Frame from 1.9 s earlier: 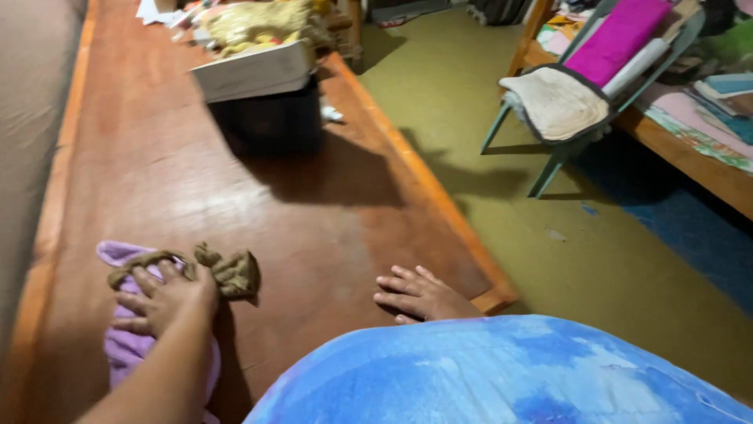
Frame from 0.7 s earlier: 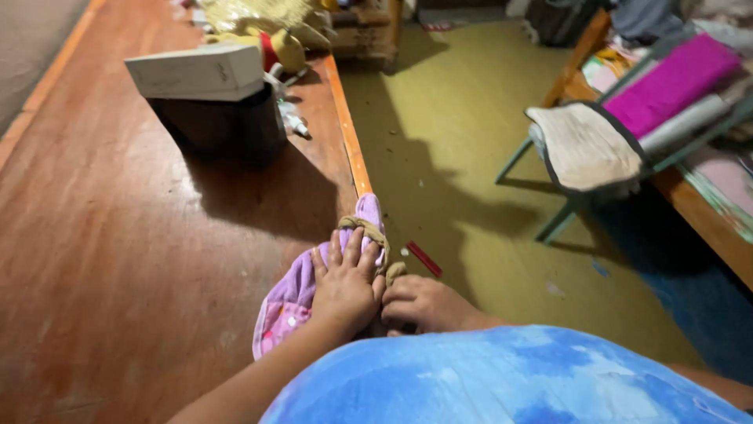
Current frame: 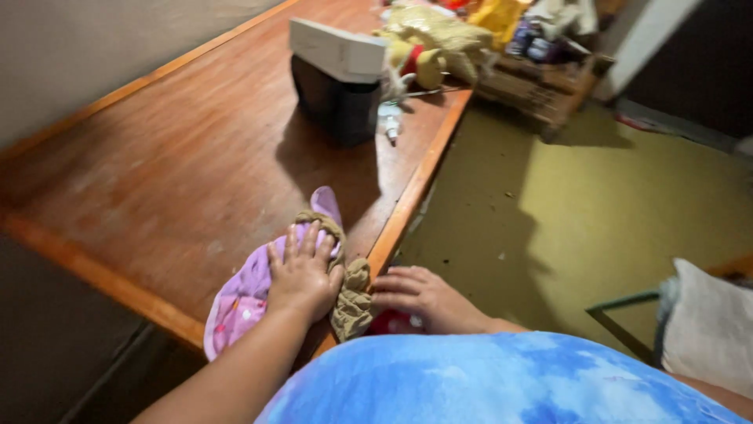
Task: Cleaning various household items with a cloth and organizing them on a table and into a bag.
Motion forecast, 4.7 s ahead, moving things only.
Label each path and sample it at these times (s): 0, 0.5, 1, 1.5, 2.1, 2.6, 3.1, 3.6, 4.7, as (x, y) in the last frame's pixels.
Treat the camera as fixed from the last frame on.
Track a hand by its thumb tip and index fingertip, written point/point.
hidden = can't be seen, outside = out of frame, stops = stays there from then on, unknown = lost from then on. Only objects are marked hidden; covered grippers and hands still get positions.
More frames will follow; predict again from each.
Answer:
purple and brown cleaning cloth: (282, 277) (276, 253) (281, 213) (304, 194) (308, 184) (326, 161) (355, 169) (294, 188) (359, 157)
left hand: (340, 267)/(327, 233) (332, 250)/(323, 220) (334, 199)/(324, 178) (350, 178)/(334, 159) (347, 164)/(332, 146) (361, 145)/(340, 127) (393, 162)/(381, 138) (317, 167)/(291, 151) (349, 151)/(331, 132)
right hand: (390, 333)/(371, 306) (360, 286)/(339, 257) (359, 238)/(344, 210) (401, 175)/(376, 165) (396, 177)/(370, 163) (408, 153)/(392, 144) (392, 98)/(381, 84) (392, 145)/(377, 139) (380, 183)/(357, 178)

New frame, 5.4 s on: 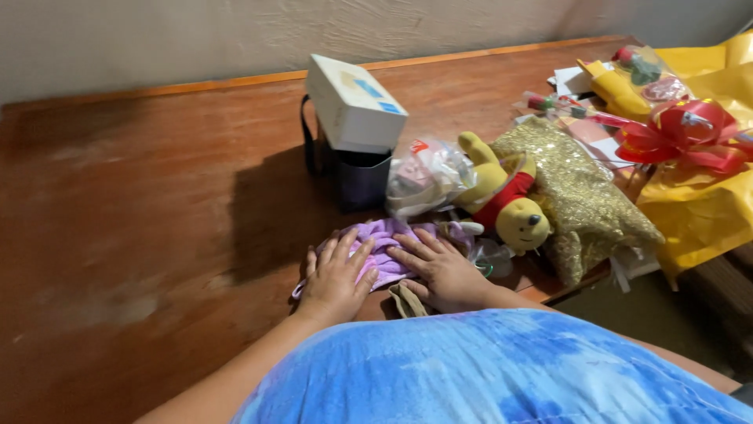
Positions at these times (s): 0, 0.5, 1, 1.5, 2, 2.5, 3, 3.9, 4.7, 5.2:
purple and brown cleaning cloth: (376, 247) (411, 225) (429, 214) (435, 219) (443, 210) (374, 249) (245, 196) (258, 147) (282, 113) (312, 118)
white Vivo phone box: (355, 104) (355, 104) (355, 104) (433, 89) (462, 88) (460, 74) stops
small black bag with handles: (351, 171) (378, 158) (405, 155) (434, 145) (456, 146) (444, 130) stops
Winnie the Pooh plush toy: (502, 198) (527, 170) (543, 169) (536, 176) (542, 174) (535, 164) stops
clear plastic bag with pink contents: (427, 177) (427, 177) (427, 177) (495, 135) (512, 132) (506, 126) stops
left hand: (376, 273)/(371, 241) (384, 161)/(343, 157) (409, 147)/(400, 158) (450, 139)/(438, 158) (480, 136)/(466, 141) (435, 251)/(424, 205) (283, 195)/(252, 179) (279, 147)/(265, 125) (319, 108)/(300, 89) (345, 125)/(341, 104)
right hand: (404, 286)/(391, 249) (442, 247)/(430, 217) (462, 229)/(449, 210) (452, 239)/(439, 215) (463, 220)/(457, 201) (425, 281)/(400, 255) (377, 247)/(376, 210) (372, 238)/(370, 210) (378, 251)/(372, 219) (376, 253)/(370, 220)

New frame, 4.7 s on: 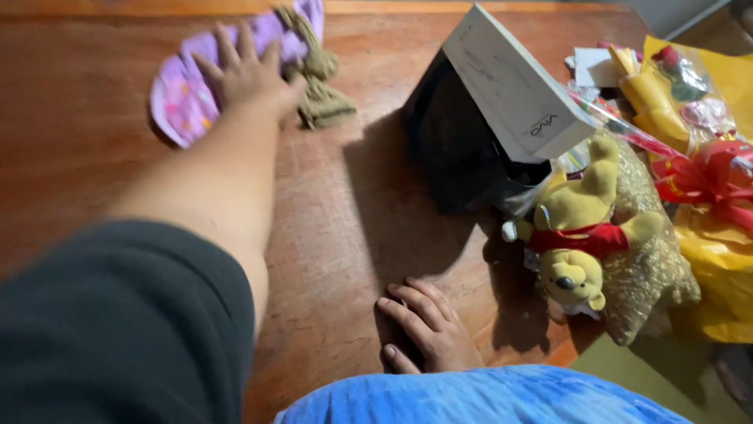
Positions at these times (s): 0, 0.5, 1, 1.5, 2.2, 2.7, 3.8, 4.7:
purple and brown cleaning cloth: (241, 73) (290, 91) (366, 256) (386, 320) (403, 392) (482, 344) (469, 327) (485, 295)
left hand: (303, 80)/(275, 37) (340, 116)/(336, 78) (403, 307)/(403, 263) (383, 363)/(395, 301) (372, 421)/(380, 362) outside/(441, 377) (511, 378)/(476, 309) (540, 217)/(493, 154)
right hand: (388, 349)/(384, 300) (387, 356)/(383, 306) (416, 362)/(434, 328) (392, 407)/(402, 333) outside/(411, 407) (468, 400)/(484, 350) (499, 392)/(491, 334) (515, 339)/(511, 313)

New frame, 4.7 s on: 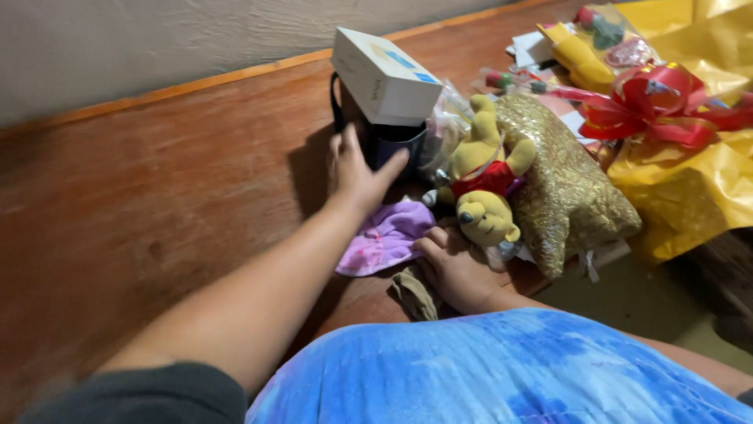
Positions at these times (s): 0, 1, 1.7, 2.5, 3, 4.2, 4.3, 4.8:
purple and brown cleaning cloth: (388, 236) (399, 222) (412, 238) (349, 276) (371, 238) (361, 259) (361, 264) (386, 212)
white Vivo phone box: (385, 78) (393, 87) (341, 245) (363, 220) (336, 273) (337, 216) (334, 213) (319, 206)
left hand: (405, 156)/(352, 120) (390, 92)/(370, 89) (313, 276)/(307, 232) (355, 306)/(338, 263) (347, 311)/(316, 257) (321, 271)/(305, 217) (342, 275)/(300, 212) (338, 248)/(305, 205)
right hand: (424, 268)/(419, 247) (423, 244)/(425, 229) (420, 242)/(417, 229) (319, 340)/(293, 315) (337, 264)/(317, 237) (381, 269)/(375, 240) (380, 267)/(372, 246) (418, 206)/(407, 172)

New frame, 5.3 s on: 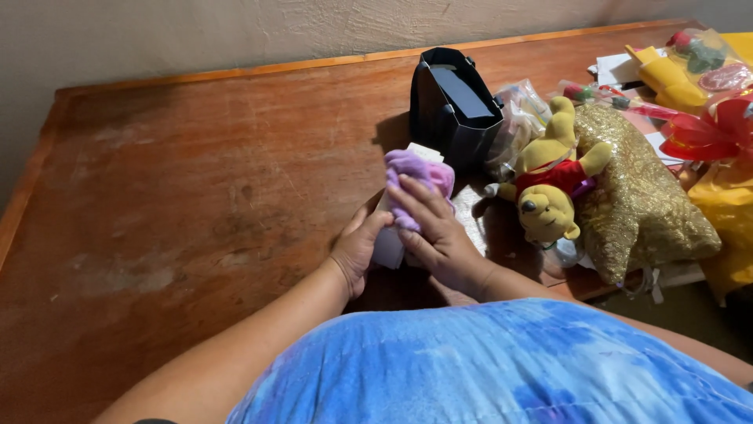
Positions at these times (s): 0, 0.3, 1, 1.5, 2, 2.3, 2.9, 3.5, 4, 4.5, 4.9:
purple and brown cleaning cloth: (418, 186) (440, 154) (400, 160) (459, 189) (374, 219) (424, 166) (461, 199) (374, 192) (449, 193) (437, 202) (436, 203)
white Vivo phone box: (397, 218) (407, 211) (381, 222) (398, 200) (417, 200) (394, 225) (398, 217) (382, 222) (373, 200) (292, 177) (298, 182)
left hand: (385, 211)/(393, 190) (387, 220)/(395, 204) (346, 209)/(388, 214) (369, 207)/(381, 193) (402, 259)/(344, 181) (397, 272)/(340, 192) (394, 271)/(351, 203) (394, 264)/(339, 211) (383, 249)/(327, 192) (333, 218)/(280, 184) (338, 235)/(290, 191)
right hand: (399, 237)/(389, 191) (425, 171)/(425, 141) (395, 192)/(390, 162) (469, 177)/(460, 185) (373, 263)/(362, 225) (419, 199)/(424, 174) (458, 210)/(464, 211) (381, 235)/(374, 204) (451, 202)/(457, 196) (439, 222)/(442, 205) (439, 226)/(442, 207)

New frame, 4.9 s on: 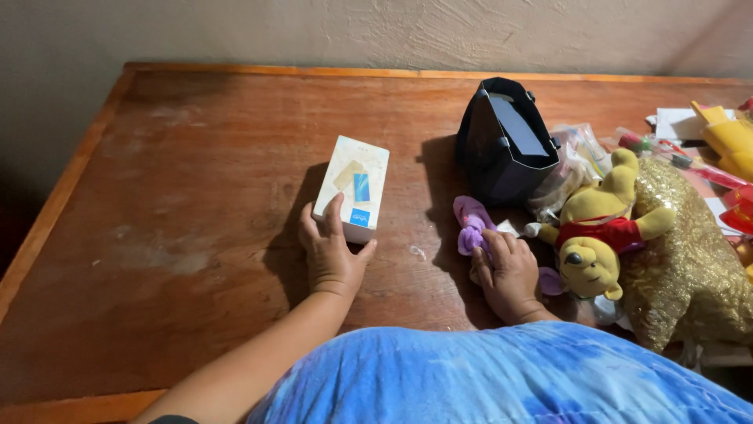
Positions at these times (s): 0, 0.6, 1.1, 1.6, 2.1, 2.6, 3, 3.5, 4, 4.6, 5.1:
purple and brown cleaning cloth: (475, 228) (471, 227) (472, 226) (461, 256) (463, 265) (462, 264) (467, 252) (496, 209) (416, 269) (414, 257) (412, 234)
white Vivo phone box: (353, 187) (315, 205) (130, 170) (104, 163) (87, 126) (67, 109) (80, 107) (83, 122) stops
small black bag with handles: (506, 141) (506, 141) (506, 141) (506, 141) (506, 141) (506, 141) (506, 141) (519, 148) (407, 192) (367, 230) (362, 229)
left hand: (374, 242)/(338, 193) (333, 254)/(290, 205) (227, 220)/(168, 174) (212, 210)/(160, 167) (177, 180)/(127, 142) (172, 160)/(123, 122) (177, 155)/(122, 119) (301, 277)/(290, 227) (331, 272)/(314, 219) (322, 259)/(289, 182) (332, 251)/(325, 210)
right hand: (475, 251)/(480, 233) (469, 253)/(474, 234) (466, 259)/(476, 234) (445, 283)/(458, 263) (447, 295)/(461, 275) (446, 293)/(463, 272) (456, 267)/(478, 253) (501, 197)/(546, 178) (421, 265)/(444, 242) (435, 257)/(445, 230) (396, 266)/(393, 223)

